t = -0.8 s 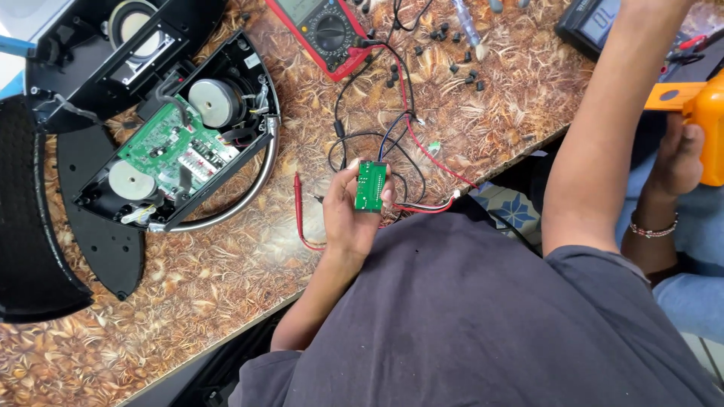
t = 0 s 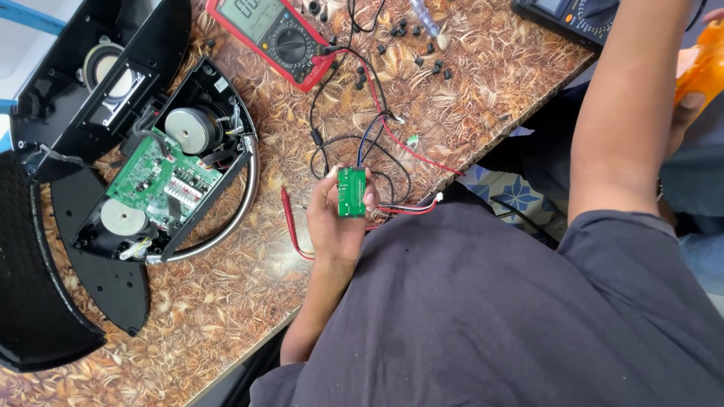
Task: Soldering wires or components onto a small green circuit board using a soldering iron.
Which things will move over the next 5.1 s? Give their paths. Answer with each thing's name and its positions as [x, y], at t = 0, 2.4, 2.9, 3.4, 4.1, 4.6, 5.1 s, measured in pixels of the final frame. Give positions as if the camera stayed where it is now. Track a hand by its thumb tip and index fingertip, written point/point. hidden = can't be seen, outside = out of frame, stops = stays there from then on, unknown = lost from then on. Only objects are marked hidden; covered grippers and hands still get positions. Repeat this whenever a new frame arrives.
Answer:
soldering iron with black handle and clear collar: hidden hidden hidden hidden [463, 46] [564, 55] [540, 61]
left hand: [336, 175]/[351, 166] [334, 177]/[348, 169] [331, 176]/[344, 169] [333, 175]/[351, 184] [346, 172]/[366, 181] [348, 175]/[359, 176] [352, 175]/[361, 173]

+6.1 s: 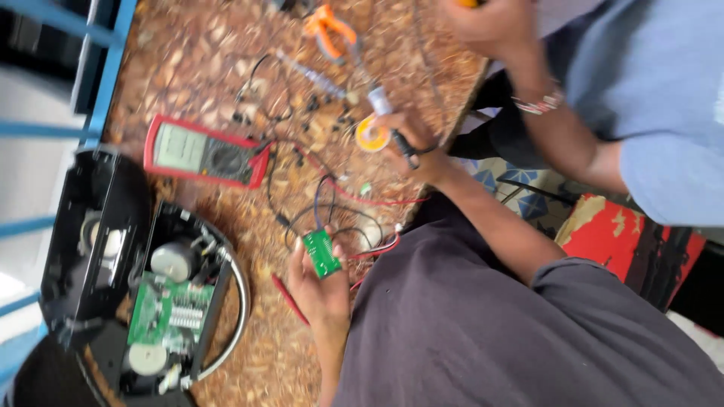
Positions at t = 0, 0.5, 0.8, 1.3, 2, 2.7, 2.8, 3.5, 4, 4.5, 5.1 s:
small green circuit board with wires: [322, 253] [322, 239] [324, 228] [322, 223] [331, 204] [331, 205] [332, 204] [336, 203] [336, 201] [336, 207] [340, 209]
soldering iron with black handle and clear collar: [380, 104] [369, 114] [368, 133] [339, 178] [337, 145] [336, 150] stops
left hand: [302, 246]/[310, 233] [303, 238]/[305, 216] [301, 229]/[297, 220] [311, 231]/[309, 212] [378, 268]/[346, 269] [398, 251]/[358, 248] [401, 252]/[359, 248] [408, 253]/[365, 245] [403, 250]/[368, 251] [390, 264]/[359, 270] [389, 262]/[357, 267]
right hand: [386, 143]/[377, 126] [381, 143]/[365, 135] [371, 180]/[360, 157] [342, 221]/[334, 201] [349, 190]/[346, 162] [348, 191]/[344, 164] [350, 191]/[346, 164] [351, 191]/[348, 163] [352, 185]/[349, 156] [354, 190]/[347, 164] [356, 193]/[349, 167]

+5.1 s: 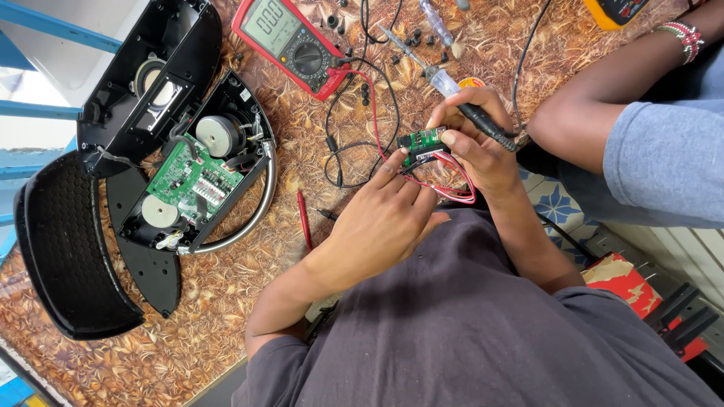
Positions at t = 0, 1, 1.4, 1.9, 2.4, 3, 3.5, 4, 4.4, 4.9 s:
small green circuit board with wires: [424, 145] [420, 146] [423, 146] [425, 141] [424, 133] [429, 126] [429, 129] [420, 130] stops
soldering iron with black handle and clear collar: [445, 84] [443, 83] [444, 84] [449, 80] [451, 75] [457, 71] stops
left hand: [450, 217]/[416, 210] [448, 213]/[415, 206] [449, 216]/[419, 206] [452, 213]/[421, 205] [467, 207]/[434, 204] [487, 199]/[456, 199] [487, 206]/[453, 207] [469, 189]/[439, 198] [462, 184]/[435, 191] [461, 186]/[434, 195]
right hand: [446, 136]/[453, 106] [441, 131]/[449, 101] [442, 131]/[449, 100] [448, 127]/[457, 96] [448, 121]/[458, 91] [454, 115]/[464, 84] [453, 123]/[462, 94] [444, 125]/[455, 98] stops

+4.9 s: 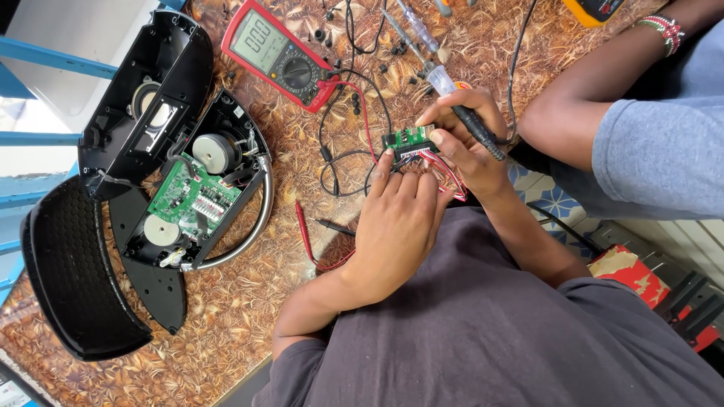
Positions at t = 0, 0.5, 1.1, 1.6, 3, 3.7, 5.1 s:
small green circuit board with wires: [409, 141] [409, 141] [411, 140] [409, 145] [398, 158] [395, 169] [418, 222]
soldering iron with black handle and clear collar: [441, 81] [441, 81] [441, 80] [439, 85] [424, 97] [423, 106] [455, 164]
left hand: [453, 189]/[427, 199] [453, 189]/[427, 197] [429, 201]/[409, 215] [422, 207]/[402, 219] [371, 180]/[366, 166] [376, 185]/[376, 186] [393, 238]/[389, 231]
right hand: [437, 133]/[446, 105] [436, 133]/[443, 106] [434, 130]/[443, 97] [432, 132]/[441, 99] [421, 147]/[430, 117] [420, 157]/[432, 128] [467, 209]/[478, 191]

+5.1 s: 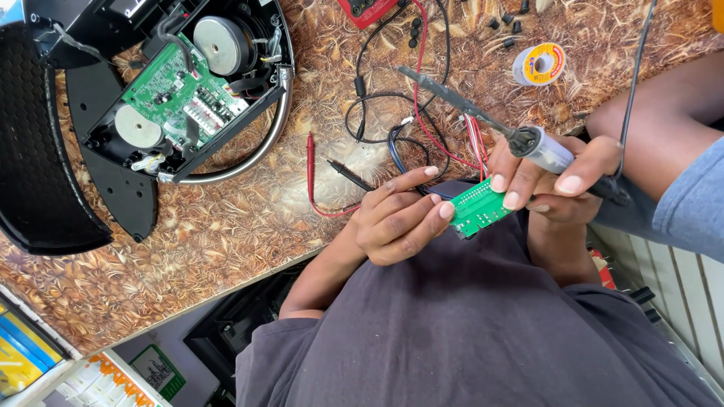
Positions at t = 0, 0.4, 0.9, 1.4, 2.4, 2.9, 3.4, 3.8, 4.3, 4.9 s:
small green circuit board with wires: [480, 207] [477, 188] [476, 147] [469, 140] [444, 124] [411, 122] [399, 133] [391, 128] [415, 138] [411, 148]
soldering iron with black handle and clear collar: [547, 150] [544, 124] [534, 70] [525, 65] [514, 121] [496, 120] [577, 38] [557, 32] [518, 86] [524, 70]
solder wire spool with orange label: [540, 64] [540, 64] [540, 64] [540, 64] [540, 64] [540, 64] [540, 64] [522, 72] [470, 124] [455, 123]
left hand: [445, 217]/[446, 209] [443, 189]/[441, 182] [437, 153]/[436, 148] [430, 149]/[431, 146] [410, 132]/[413, 111] [386, 108]/[419, 78] [375, 107]/[420, 100] [416, 117]/[406, 103] [454, 138]/[437, 120] [423, 128]/[431, 121]
right hand: [538, 205]/[568, 192] [534, 189]/[561, 163] [522, 136]/[549, 98] [513, 127]/[541, 89] [463, 161]/[493, 155] [466, 172]/[474, 146] [554, 73]/[544, 55] [527, 68]/[530, 49] [466, 147]/[498, 124] [465, 132]/[505, 103]

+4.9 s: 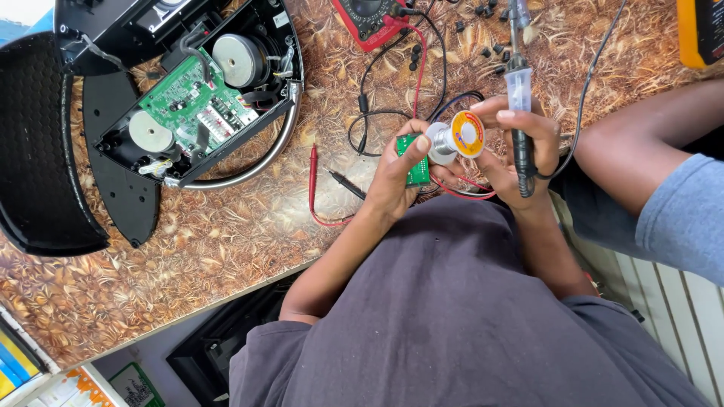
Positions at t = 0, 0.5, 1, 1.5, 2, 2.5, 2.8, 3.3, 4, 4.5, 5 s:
small green circuit board with wires: [414, 161] [412, 158] [405, 163] [412, 168] [407, 167] [404, 157] [409, 159] [395, 153] [405, 154] [391, 152] [422, 121]
soldering iron with black handle and clear collar: [519, 90] [523, 92] [512, 80] [509, 90] [491, 104] [479, 111] [466, 113] [471, 109] [488, 109] [510, 104] [524, 97]
solder wire spool with orange label: [456, 138] [452, 131] [453, 133] [463, 142] [461, 145] [454, 163] [440, 162] [443, 156] [459, 154] [478, 153] [492, 144]
left hand: [426, 141]/[434, 137] [418, 134]/[432, 132] [450, 158]/[421, 152] [465, 176]/[434, 161] [457, 158]/[425, 158] [451, 156]/[428, 154] [443, 154]/[429, 153] [416, 146]/[414, 145] [448, 148]/[424, 146] [418, 132]/[404, 131] [413, 105]/[420, 97]
right hand: [466, 144]/[503, 119] [468, 154]/[504, 118] [459, 149]/[497, 101] [472, 154]/[500, 117] [453, 156]/[470, 131] [451, 161]/[459, 139] [446, 158]/[449, 139] [456, 143]/[450, 137] [463, 149]/[470, 139] [483, 140]/[490, 133] [507, 138]/[515, 128]

